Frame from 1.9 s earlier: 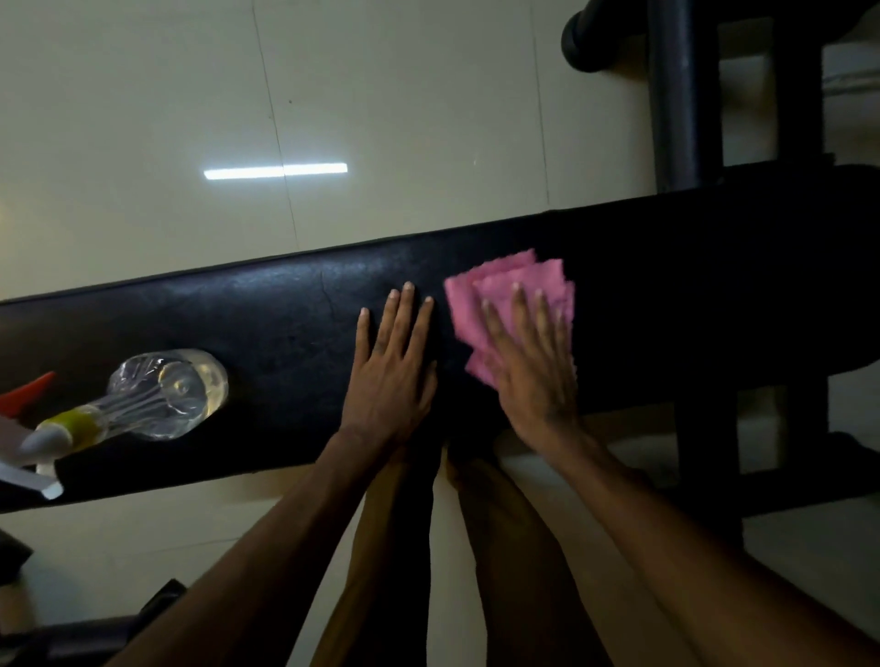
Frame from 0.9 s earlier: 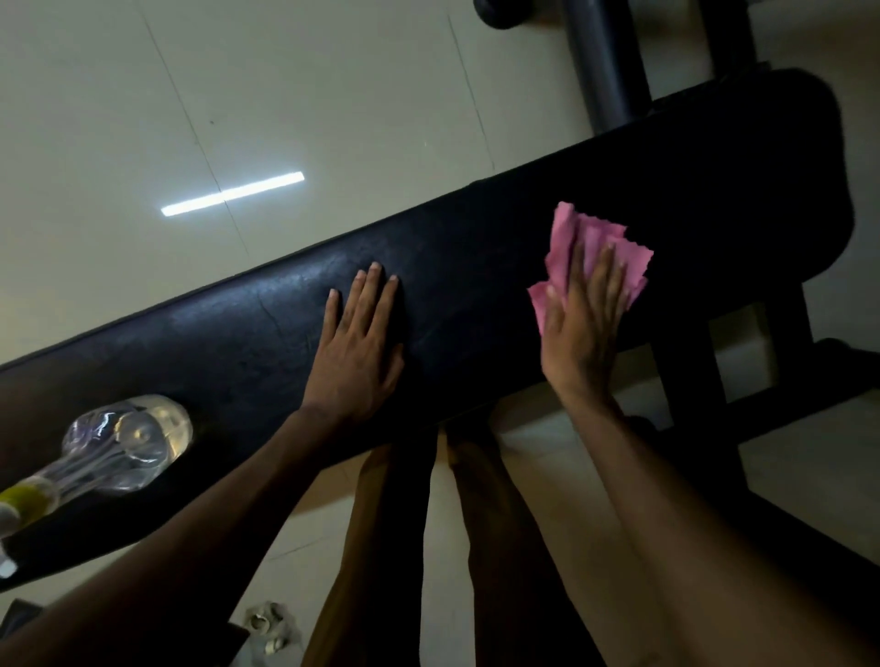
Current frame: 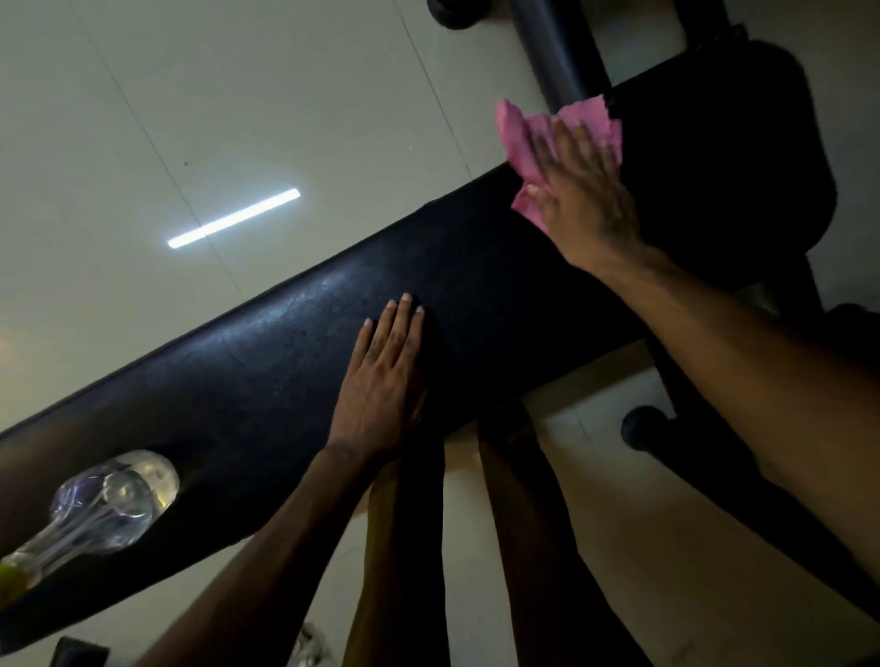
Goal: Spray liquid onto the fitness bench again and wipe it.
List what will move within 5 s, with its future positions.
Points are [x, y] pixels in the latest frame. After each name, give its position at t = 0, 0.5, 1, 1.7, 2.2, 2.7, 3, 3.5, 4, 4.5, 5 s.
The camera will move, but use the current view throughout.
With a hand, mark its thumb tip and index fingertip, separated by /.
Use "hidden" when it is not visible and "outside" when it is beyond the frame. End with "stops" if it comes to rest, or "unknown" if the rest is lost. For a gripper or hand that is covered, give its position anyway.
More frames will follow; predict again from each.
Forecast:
pink cloth: [560, 154] [719, 64] [799, 108] [650, 191] [465, 331] [682, 254] [798, 152] [785, 216] [555, 315] [424, 288] [349, 273]
left hand: [427, 371]/[415, 310] [523, 280]/[506, 226] [525, 285]/[505, 228] [492, 284]/[485, 222] [413, 337]/[373, 279] [445, 348]/[421, 288] [469, 339]/[437, 280] [466, 337]/[436, 277] [454, 338]/[417, 278] [285, 457]/[240, 412] [284, 474]/[231, 435]
right hand: [528, 186]/[542, 120] [680, 81]/[721, 19] [775, 111]/[835, 73] [602, 216]/[640, 171] [455, 389]/[451, 321] [638, 297]/[681, 230] [774, 164]/[838, 135] [749, 217]/[808, 216] [515, 338]/[556, 305] [401, 330]/[425, 268] [323, 299]/[348, 241]

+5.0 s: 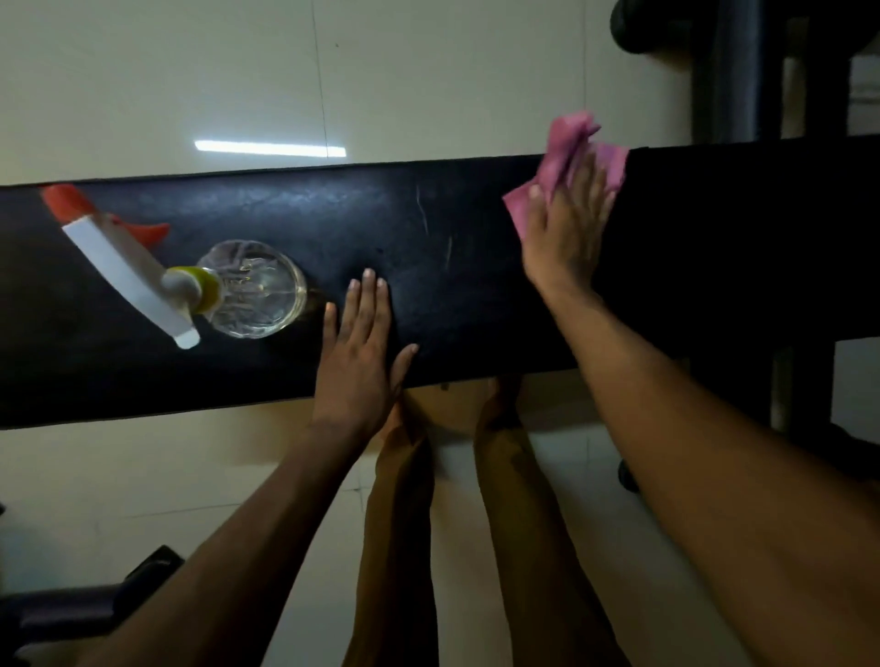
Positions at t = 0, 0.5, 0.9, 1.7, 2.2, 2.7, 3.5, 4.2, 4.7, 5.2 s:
pink cloth: [567, 172] [417, 242] [490, 307] [605, 248] [637, 219] [780, 217] [793, 240] outside [772, 282] [712, 325]
left hand: [410, 341]/[376, 282] [410, 342]/[374, 282] [409, 345]/[376, 283] [412, 344]/[376, 280] [485, 342]/[468, 282] [589, 319]/[570, 259] [641, 291]/[610, 238] [706, 299]/[671, 247] [635, 302]/[619, 245] [598, 315]/[583, 252]
right hand: [531, 186]/[578, 143] [419, 298]/[415, 225] [483, 360]/[489, 293] [574, 260]/[624, 229] [622, 240]/[645, 185] [742, 233]/[785, 191] [761, 263]/[785, 222] outside [735, 286]/[779, 278] [677, 332]/[728, 326]

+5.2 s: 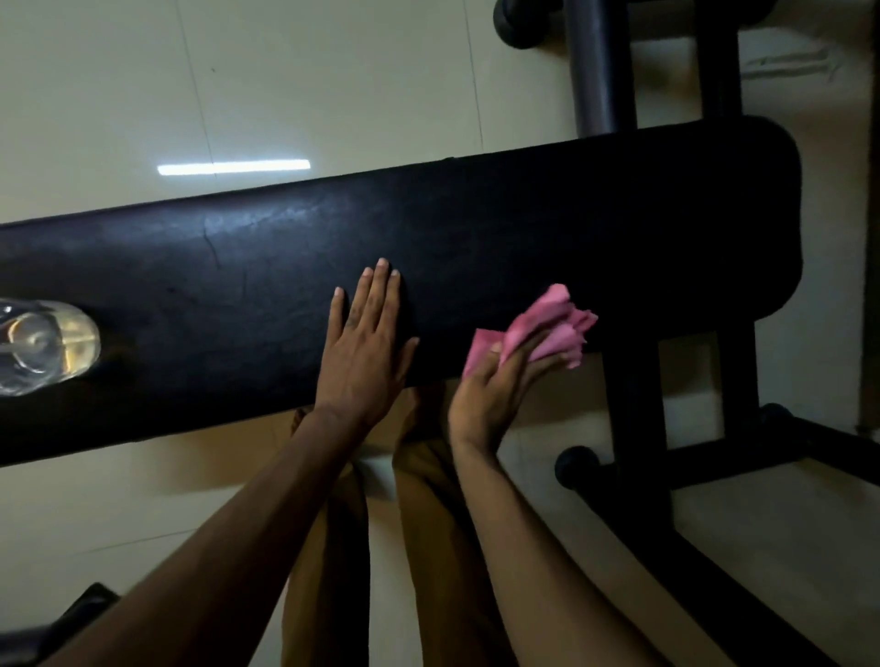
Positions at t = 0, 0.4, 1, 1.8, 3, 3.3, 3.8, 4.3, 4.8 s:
pink cloth: [533, 334] [453, 333] [345, 363] [324, 339] [247, 211] [295, 273] [251, 316] [280, 321] [251, 342]
left hand: [413, 335]/[387, 273] [329, 369]/[304, 305] [248, 398]/[205, 340] [231, 405]/[189, 344] [234, 407]/[199, 344] [230, 404]/[195, 343] [196, 382]/[172, 345] [253, 333]/[238, 325] [219, 359]/[185, 341]
right hand: [498, 345]/[554, 333] [408, 360]/[452, 327] [363, 412]/[327, 353] [317, 387]/[293, 334] [226, 242]/[201, 180] [292, 310]/[267, 259] [249, 357]/[254, 288] [322, 322]/[344, 291] [297, 367]/[297, 326]

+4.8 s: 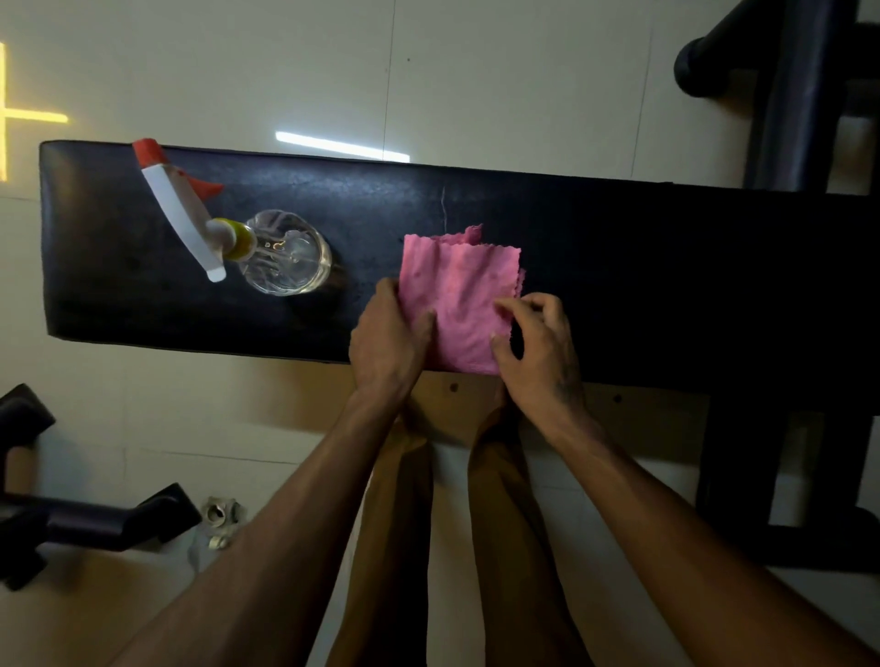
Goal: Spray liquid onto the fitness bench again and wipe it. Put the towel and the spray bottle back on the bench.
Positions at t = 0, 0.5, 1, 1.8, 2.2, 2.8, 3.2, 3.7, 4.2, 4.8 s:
pink cloth: [461, 301] [462, 298] [446, 297] [424, 310] [414, 305] [428, 301] [430, 303] [376, 328] hidden hidden
clear spray bottle with red nozzle: [257, 245] [257, 245] [257, 245] [257, 246] [257, 243] [261, 247] [268, 273] [152, 446] hidden hidden
left hand: [434, 308]/[404, 286] [426, 309]/[403, 255] [328, 339]/[331, 323] [270, 244]/[244, 228] [275, 241]/[244, 210] [277, 248]/[248, 223] [280, 273]/[253, 248] [195, 437]/[140, 424] unknown
right hand: [494, 333]/[502, 298] [500, 325]/[503, 284] [454, 318]/[453, 282] [428, 285]/[442, 271] [424, 299]/[419, 210] [428, 339]/[434, 257] [435, 320]/[435, 264] [392, 354]/[383, 297] unknown

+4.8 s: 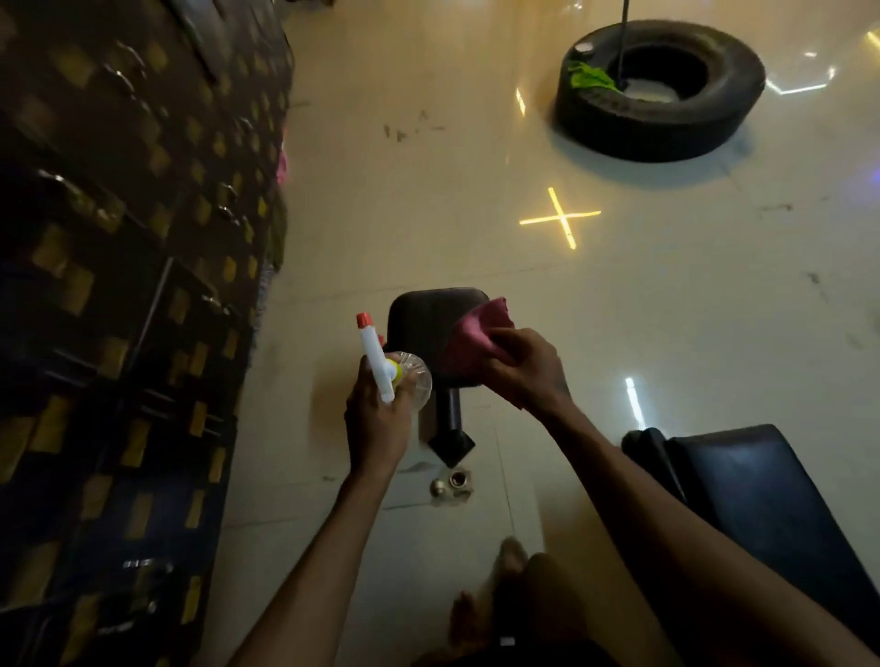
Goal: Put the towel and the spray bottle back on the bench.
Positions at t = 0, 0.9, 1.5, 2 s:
pink cloth: [480, 340] [452, 323] [466, 318] [459, 304]
clear spray bottle with red nozzle: [399, 375] [412, 309] [415, 307] [414, 301]
left hand: [410, 369]/[381, 352] [416, 309]/[407, 299] [417, 314]/[411, 304] [411, 318]/[402, 297]
right hand: [480, 358]/[480, 339] [450, 329]/[453, 320] [452, 345]/[455, 319] [448, 324]/[448, 314]

